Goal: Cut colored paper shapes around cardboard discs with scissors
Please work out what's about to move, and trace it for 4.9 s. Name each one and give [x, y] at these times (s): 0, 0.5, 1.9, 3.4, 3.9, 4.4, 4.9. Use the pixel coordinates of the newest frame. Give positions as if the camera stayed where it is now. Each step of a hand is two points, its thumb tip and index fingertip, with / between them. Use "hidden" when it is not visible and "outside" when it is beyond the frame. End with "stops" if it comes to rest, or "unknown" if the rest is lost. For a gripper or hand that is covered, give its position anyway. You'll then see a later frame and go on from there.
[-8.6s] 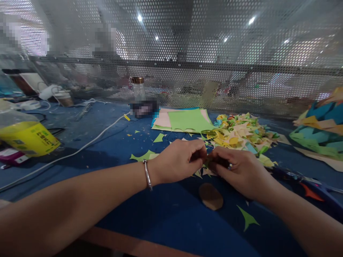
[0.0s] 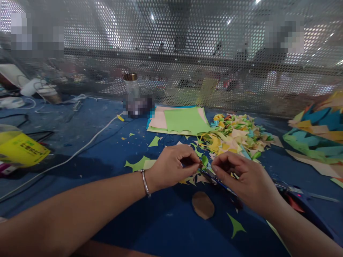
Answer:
right hand: [214, 166]/[213, 171] [213, 167]/[213, 173] [214, 166]/[212, 165] [212, 164]/[211, 167] [213, 166]/[211, 172] [212, 167]/[211, 175] [214, 163]/[209, 165]

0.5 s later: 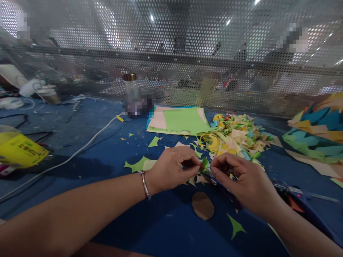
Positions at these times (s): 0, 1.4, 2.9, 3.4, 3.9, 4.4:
right hand: [213, 167]/[213, 174] [214, 167]/[212, 166] [211, 164]/[210, 168] [213, 167]/[211, 172] [211, 167]/[211, 176] [213, 164]/[209, 165]

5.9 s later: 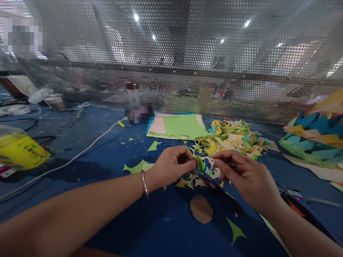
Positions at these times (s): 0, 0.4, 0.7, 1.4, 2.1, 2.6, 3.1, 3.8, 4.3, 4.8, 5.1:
brown cardboard disc: [202, 209] [202, 209] [202, 209] [202, 209] [202, 209] [202, 209] [202, 209] [207, 222] [221, 166] [224, 164] [222, 168]
large green paper sheet: [184, 126] [184, 126] [184, 126] [184, 126] [184, 126] [186, 122] [188, 119] [215, 110] [199, 107] [199, 122] [184, 128]
left hand: [199, 164]/[192, 165] [198, 161]/[193, 162] [223, 140]/[217, 140] [158, 172]/[159, 164] [170, 144]/[168, 139] unknown
right hand: [215, 161]/[211, 161] [204, 178]/[203, 185] [202, 187]/[199, 194] [202, 180]/[205, 188] [201, 181]/[203, 187] [205, 180]/[207, 187] [199, 200]/[200, 197] [199, 221]/[202, 209] [221, 158]/[225, 162] [227, 155]/[230, 160] [223, 158]/[229, 164]

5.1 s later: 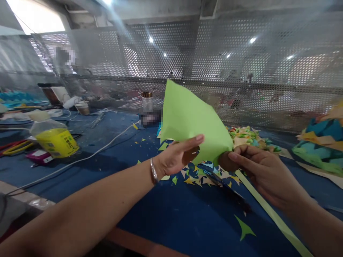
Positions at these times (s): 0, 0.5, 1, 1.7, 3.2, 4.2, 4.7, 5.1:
brown cardboard disc: [228, 161] [225, 153] [216, 158] [213, 156] [215, 157] [213, 156] [203, 145] [215, 154]
large green paper sheet: [193, 123] [195, 139] [199, 145] [197, 146] [198, 144] [193, 143] [190, 135] [203, 142]
left hand: [205, 132]/[205, 139] [204, 139]/[211, 146] [217, 153]/[214, 169] [210, 152]/[210, 163] [217, 156]/[207, 168] [212, 156]/[204, 167] [203, 144]/[194, 155] [218, 155]/[213, 173]
right hand: [228, 150]/[235, 159] [230, 148]/[235, 155] [217, 156]/[221, 154] [223, 153]/[227, 149] [215, 164]/[219, 150] [214, 164]/[216, 150] [217, 158]/[223, 155] unknown

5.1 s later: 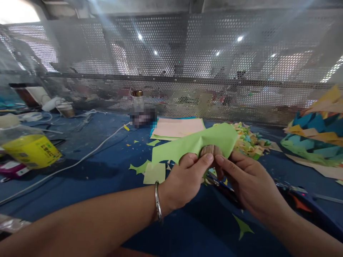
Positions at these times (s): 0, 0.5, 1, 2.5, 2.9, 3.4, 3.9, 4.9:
brown cardboard disc: [211, 155] [194, 143] [193, 142] [204, 149] [205, 150] [206, 152] [205, 152] [197, 144]
large green paper sheet: [198, 143] [187, 136] [186, 135] [196, 137] [197, 137] [197, 141] [197, 141] [187, 135]
dark scissors (snips): [226, 193] [222, 183] [219, 176] [224, 166] [225, 164] [226, 165] [226, 164] [229, 168]
left hand: [214, 156]/[210, 175] [199, 142]/[196, 149] [199, 141]/[196, 145] [207, 148]/[206, 149] [213, 148]/[214, 151] [211, 150]/[210, 148] [209, 149]/[205, 155] [199, 144]/[195, 151]

